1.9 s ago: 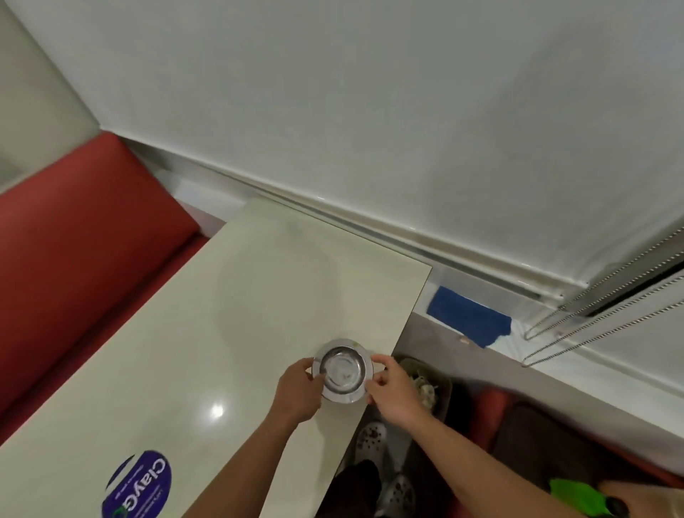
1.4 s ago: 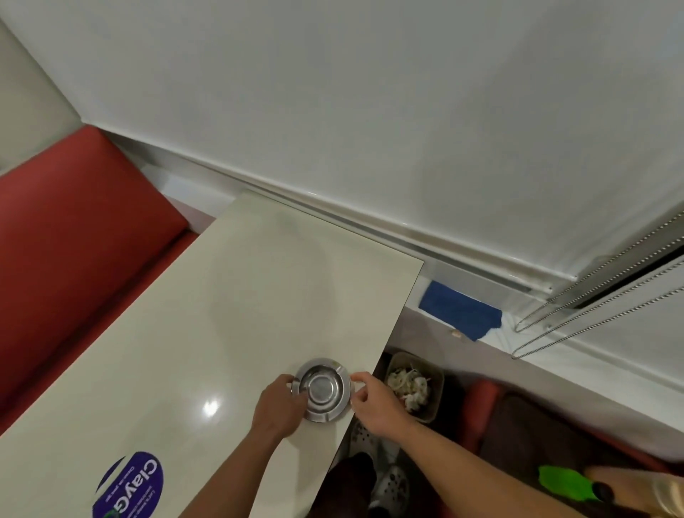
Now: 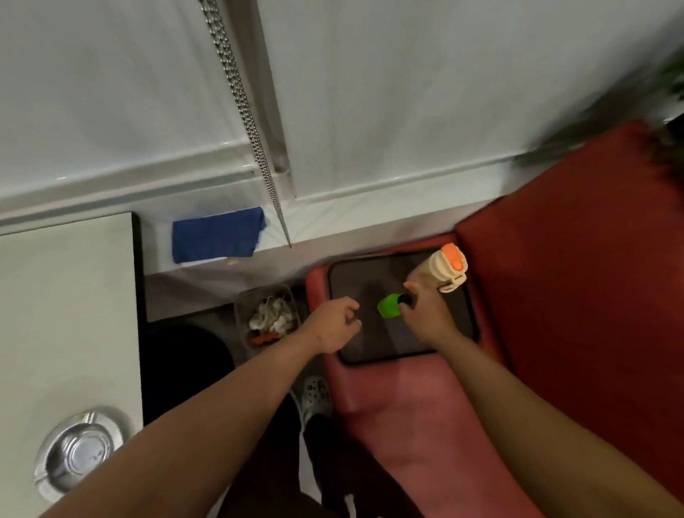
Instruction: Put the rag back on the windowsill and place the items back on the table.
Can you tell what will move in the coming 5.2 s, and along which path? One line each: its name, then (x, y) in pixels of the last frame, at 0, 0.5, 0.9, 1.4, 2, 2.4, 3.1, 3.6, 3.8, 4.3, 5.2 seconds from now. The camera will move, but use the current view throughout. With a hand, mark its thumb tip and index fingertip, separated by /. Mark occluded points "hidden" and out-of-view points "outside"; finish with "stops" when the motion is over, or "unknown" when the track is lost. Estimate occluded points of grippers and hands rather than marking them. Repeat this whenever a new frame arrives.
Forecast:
green bottle with black cap: (392, 305) (386, 305) (293, 315) (36, 359) (21, 371) stops
peach water bottle with orange lid: (439, 270) (439, 270) (439, 270) (439, 270) (439, 270) (439, 270) (439, 270) (432, 269) (419, 267) (273, 317) outside
left hand: (359, 322)/(355, 307) (348, 334)/(344, 319) (297, 340)/(276, 296) (68, 357)/(28, 348) (47, 372)/(11, 356) (32, 389)/outside (264, 301)/(259, 293) (365, 276)/(359, 270) (349, 282)/(344, 276) (211, 337)/(222, 325) outside
right hand: (403, 308)/(405, 290) (391, 314)/(389, 301) (290, 321)/(283, 303) outside outside outside (434, 222)/(434, 205) (430, 280)/(446, 256) (422, 280)/(426, 247) (258, 359)/(232, 282) outside

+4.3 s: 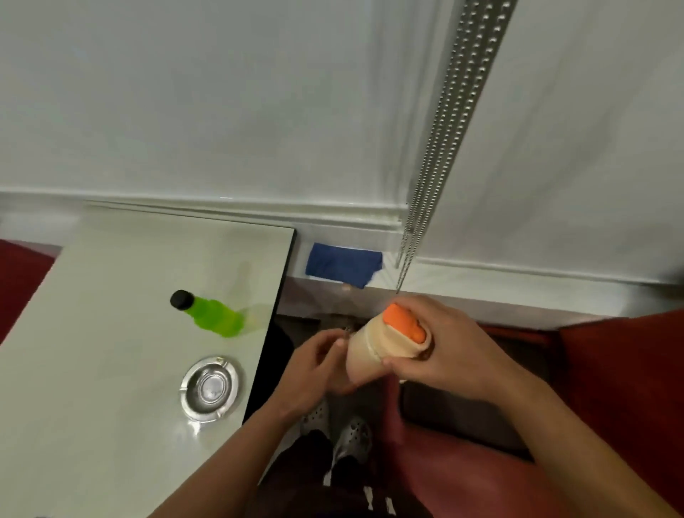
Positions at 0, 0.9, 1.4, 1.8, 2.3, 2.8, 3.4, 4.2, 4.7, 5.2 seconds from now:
peach water bottle with orange lid: (383, 345) outside outside outside outside outside outside outside stops
left hand: (343, 340)/(349, 335) outside outside outside outside outside outside outside (18, 435)/(33, 439) (104, 396)/(110, 397)
right hand: (388, 368)/(386, 309) outside outside outside outside outside outside outside (134, 328)/(129, 296) (177, 324)/(179, 306)

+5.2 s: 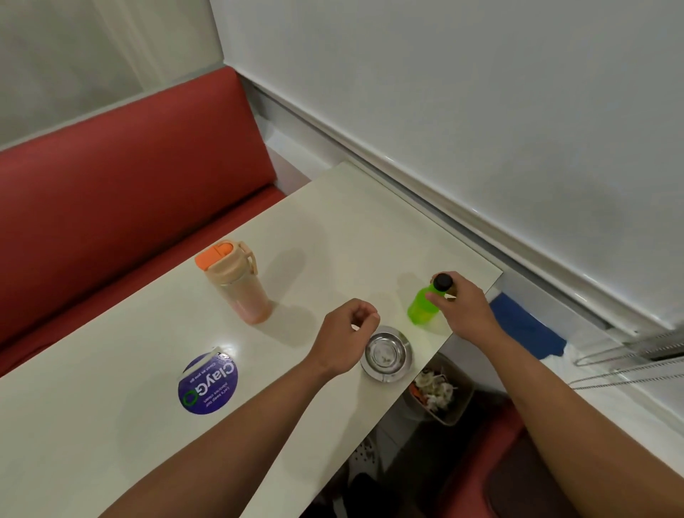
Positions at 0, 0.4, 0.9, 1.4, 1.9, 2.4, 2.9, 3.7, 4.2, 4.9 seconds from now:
round metal ashtray: (386, 355) (386, 355) (386, 355) (386, 355) (386, 355) (386, 355) (386, 355) (386, 355) (384, 354) (309, 388)
green bottle with black cap: (427, 302) (365, 326) (219, 369) (181, 338) (190, 330) (193, 330) (196, 329) stops
left hand: (375, 316)/(377, 319) (356, 343)/(343, 310) (246, 379)/(228, 358) (201, 344)/(183, 324) (204, 333)/(192, 319) (202, 333)/(190, 314) (202, 335)/(190, 316) (280, 376)/(275, 368) (371, 365)/(354, 343) (290, 405)/(282, 381)
right hand: (427, 295)/(432, 282) (362, 319)/(363, 303) (203, 366)/(204, 351) (168, 324)/(165, 309) (177, 303)/(173, 304) (167, 316)/(174, 306) (169, 313)/(180, 308) (354, 308)/(353, 294) (406, 349)/(410, 341) (333, 387)/(328, 371)

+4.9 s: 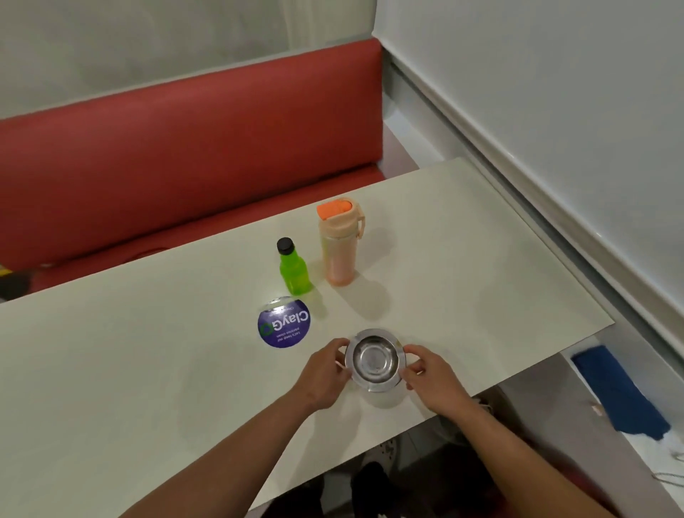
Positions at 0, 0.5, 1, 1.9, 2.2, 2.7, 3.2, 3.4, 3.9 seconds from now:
round metal ashtray: (376, 360) (256, 340) (244, 334) (245, 333) (248, 332) (247, 332) (247, 327) stops
left hand: (355, 369)/(352, 344) (237, 359)/(239, 336) (226, 346)/(229, 331) (228, 342)/(232, 341) (225, 343)/(229, 340) (231, 343)/(233, 337) (232, 339)/(235, 330) (229, 338)/(235, 328) (229, 338)/(234, 323)
right hand: (399, 369)/(398, 351) (293, 348)/(281, 336) (278, 341)/(274, 334) (274, 334)/(271, 318) (280, 336)/(281, 317) (278, 335)/(278, 317) (277, 333)/(276, 317) (275, 334)/(276, 313) (274, 333)/(279, 311)

